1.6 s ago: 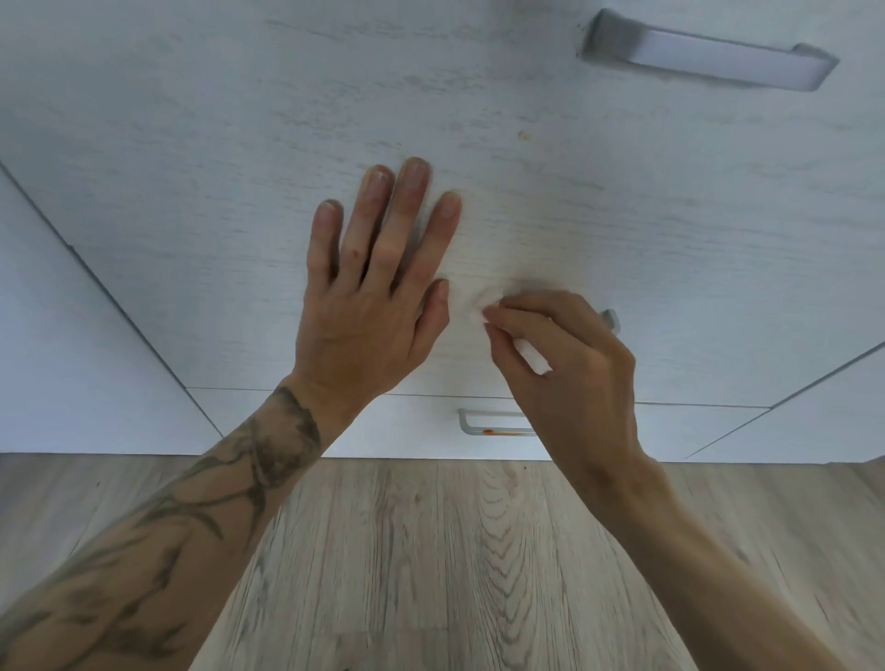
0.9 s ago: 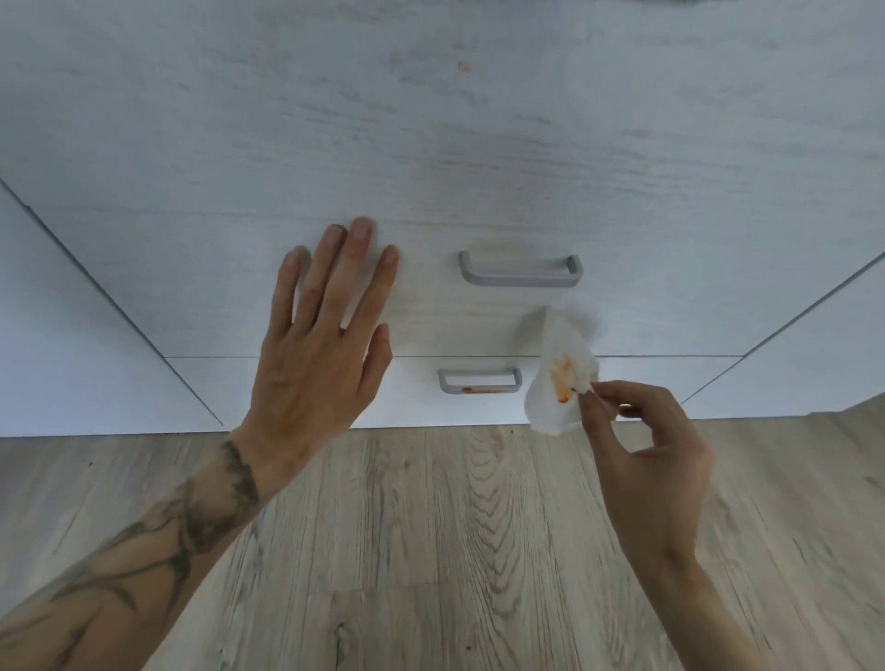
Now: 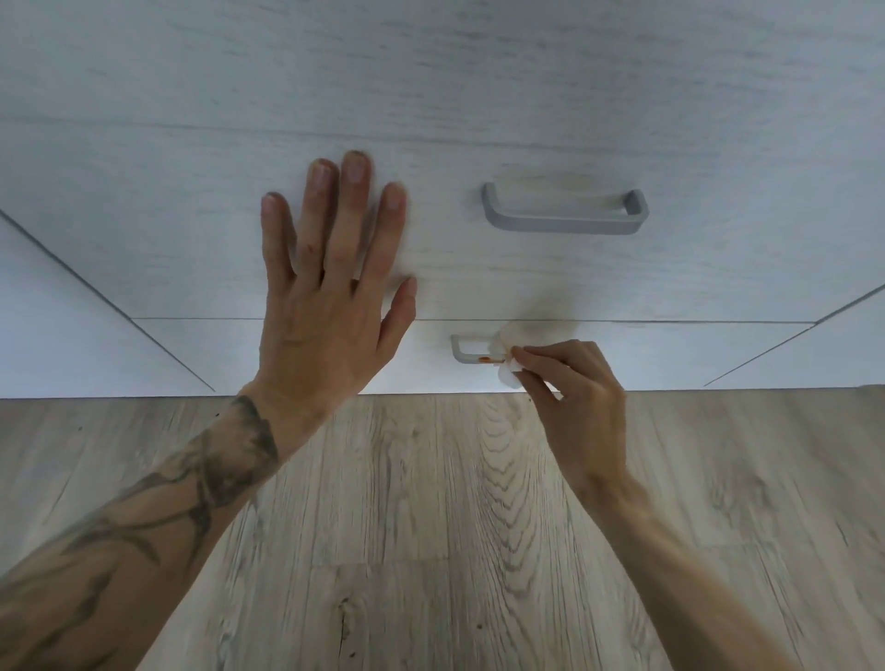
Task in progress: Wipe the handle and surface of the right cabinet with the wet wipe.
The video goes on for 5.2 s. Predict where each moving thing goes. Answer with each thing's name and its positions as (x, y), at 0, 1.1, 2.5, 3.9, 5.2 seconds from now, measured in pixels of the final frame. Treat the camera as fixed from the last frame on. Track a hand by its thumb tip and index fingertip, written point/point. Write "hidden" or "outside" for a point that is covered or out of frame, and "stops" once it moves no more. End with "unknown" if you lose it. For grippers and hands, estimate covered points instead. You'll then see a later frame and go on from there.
white wet wipe with orange stains: (509, 360) (496, 359) (460, 349) (514, 372) (535, 364)
right hand: (525, 370)/(520, 349) (518, 365)/(515, 347) (463, 361)/(470, 346) (536, 359)/(537, 356) (551, 345)/(551, 336)

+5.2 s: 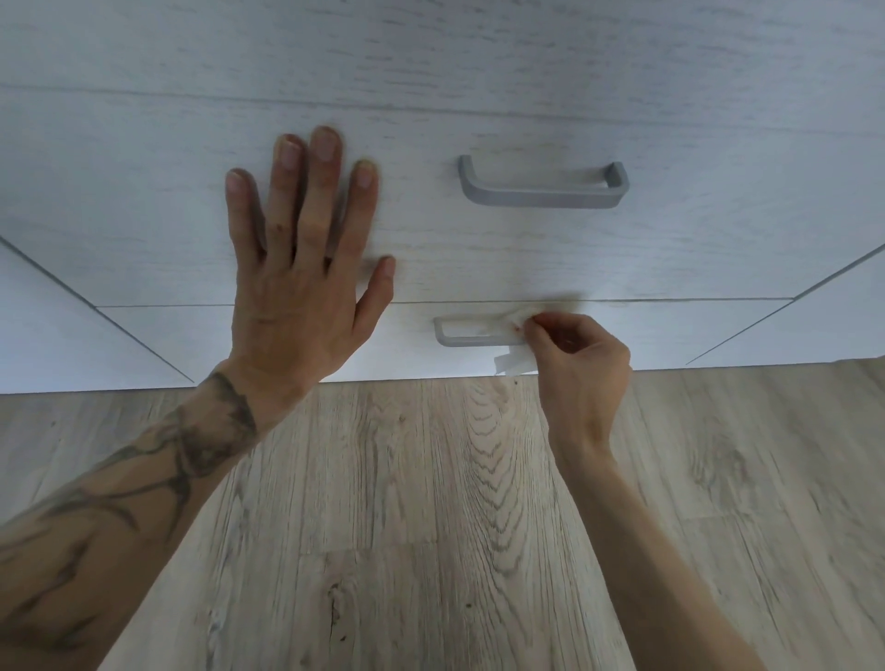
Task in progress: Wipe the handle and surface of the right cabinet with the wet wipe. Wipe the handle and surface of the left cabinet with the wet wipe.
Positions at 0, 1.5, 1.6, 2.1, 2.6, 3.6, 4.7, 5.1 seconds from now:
white wet wipe with orange stains: (519, 346) (214, 211) outside hidden hidden hidden hidden hidden
left hand: (379, 246)/(339, 158) outside unknown
right hand: (534, 326)/(535, 317) (258, 213)/(222, 166) outside unknown

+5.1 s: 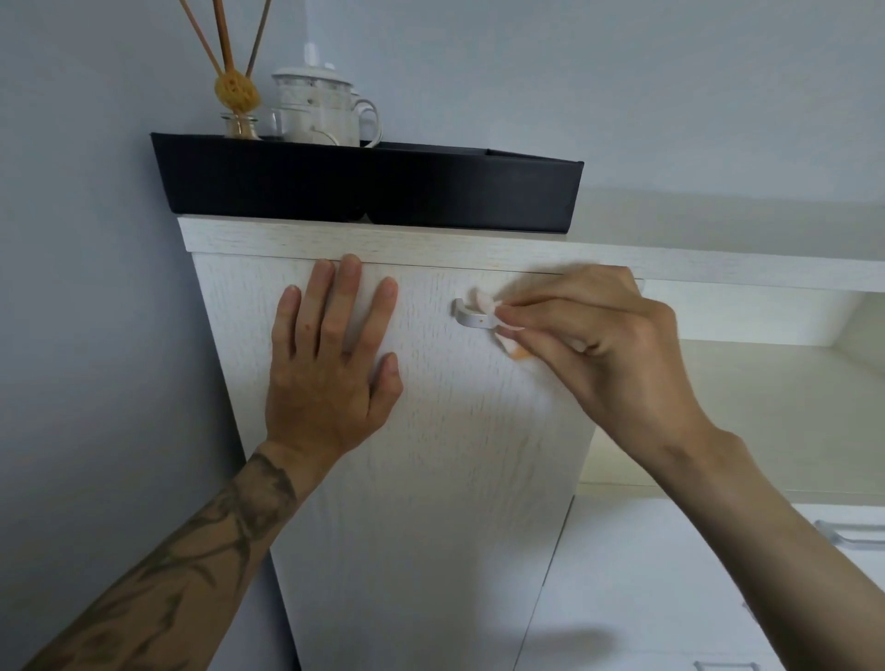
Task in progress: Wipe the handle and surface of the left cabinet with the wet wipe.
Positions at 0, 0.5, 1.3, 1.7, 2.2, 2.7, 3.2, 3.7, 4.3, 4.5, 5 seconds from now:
white wet wipe with orange stains: (501, 329) (506, 336) (518, 333) (588, 317) (571, 336) (566, 345) (493, 306) (476, 311) (469, 319) (474, 321) (470, 298)
right hand: (513, 328)/(507, 313) (508, 319)/(504, 309) (527, 326)/(521, 313) (608, 314)/(594, 297) (609, 327)/(591, 300) (602, 350)/(588, 319) (516, 322)/(508, 287) (455, 317)/(451, 311) (454, 315)/(447, 315) (464, 321)/(457, 322) (469, 326)/(461, 321)

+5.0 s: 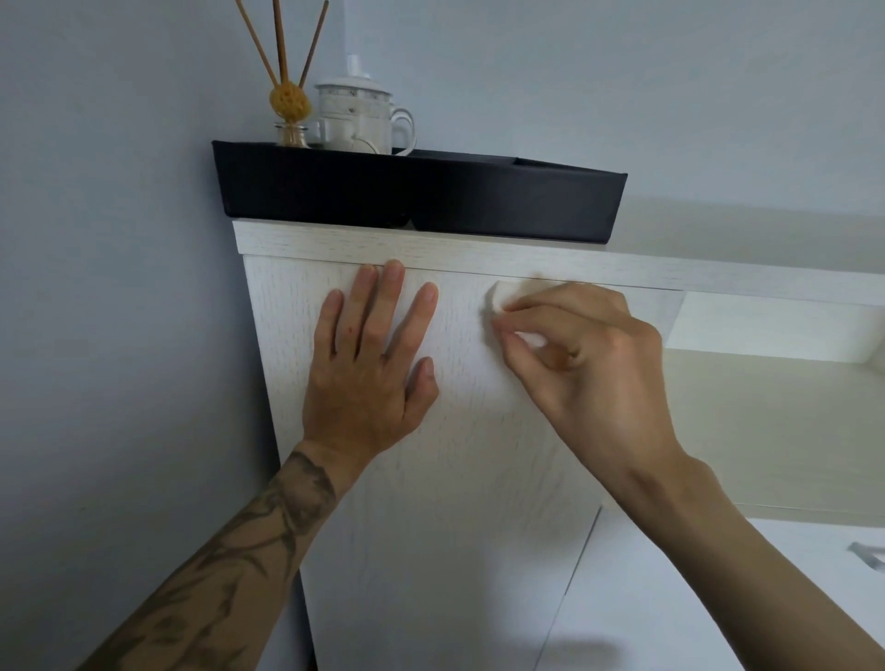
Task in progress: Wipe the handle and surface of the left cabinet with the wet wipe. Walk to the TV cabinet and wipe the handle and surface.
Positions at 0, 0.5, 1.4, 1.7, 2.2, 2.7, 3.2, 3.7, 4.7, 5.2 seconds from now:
white wet wipe with orange stains: (512, 304) (502, 294) (644, 202) hidden hidden hidden hidden hidden hidden hidden
left hand: (429, 346)/(419, 277) (428, 346)/(418, 278) (399, 329)/(416, 223) unknown
right hand: (509, 332)/(502, 327) (513, 331)/(494, 313) (682, 214)/(674, 166) unknown

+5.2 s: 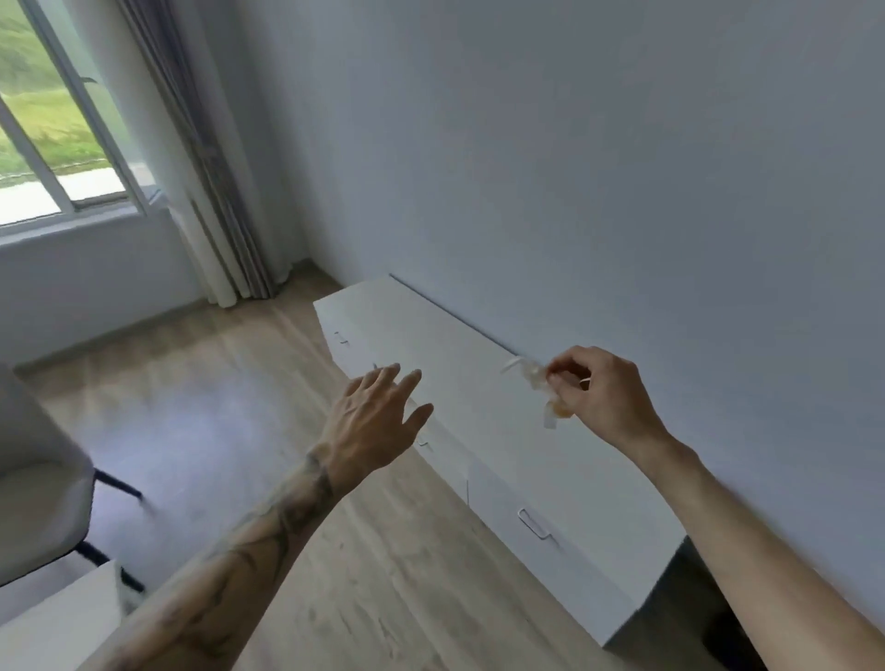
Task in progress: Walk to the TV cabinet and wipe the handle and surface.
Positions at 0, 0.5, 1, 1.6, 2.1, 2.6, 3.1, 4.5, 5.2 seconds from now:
white wet wipe with orange stains: (539, 385) (537, 384) (534, 477) (536, 530) (538, 532) (541, 530) (530, 521) stops
left hand: (432, 401)/(418, 360) (459, 376)/(464, 354) (491, 446)/(500, 437) (500, 472)/(510, 458) (500, 473)/(511, 459) (502, 472)/(513, 458) (500, 473)/(509, 459) (500, 474)/(507, 461) (505, 479)/(511, 467)
right hand: (556, 379)/(550, 380) (549, 385)/(544, 383) (541, 481)/(535, 476) (543, 536)/(539, 529) (533, 542)/(543, 534) (542, 541)/(542, 534) (531, 529)/(533, 525) stops

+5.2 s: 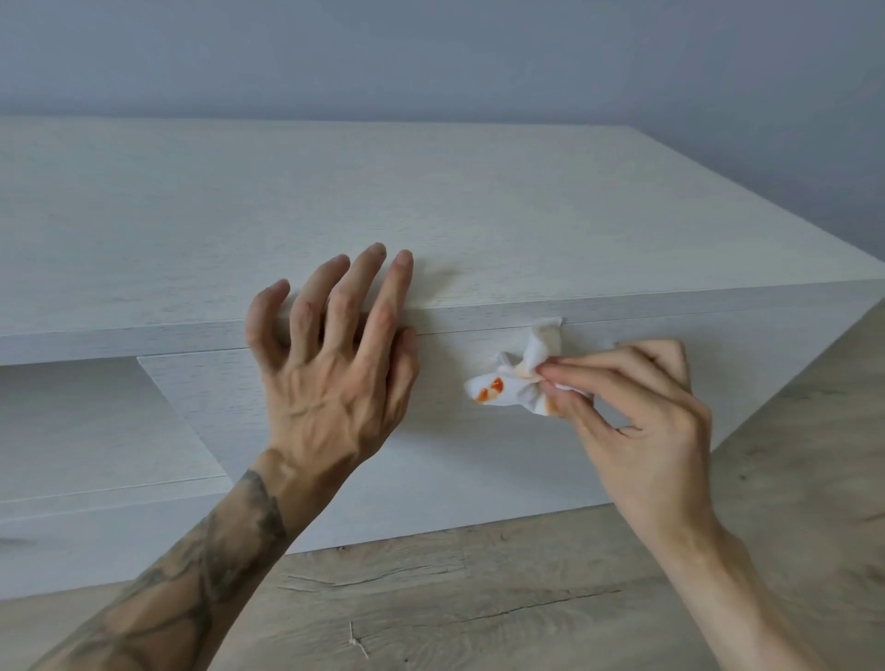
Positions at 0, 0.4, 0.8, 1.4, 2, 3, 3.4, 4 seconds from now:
white wet wipe with orange stains: (523, 375) (521, 373) (580, 371) (613, 355) (614, 360) (490, 359) (502, 367) (500, 377)
right hand: (552, 383)/(550, 368) (550, 380)/(545, 368) (620, 375)/(612, 364) (625, 350)/(629, 350) (621, 350)/(626, 349) (526, 379)/(507, 367) (515, 370)/(506, 379) (527, 372)/(522, 383)

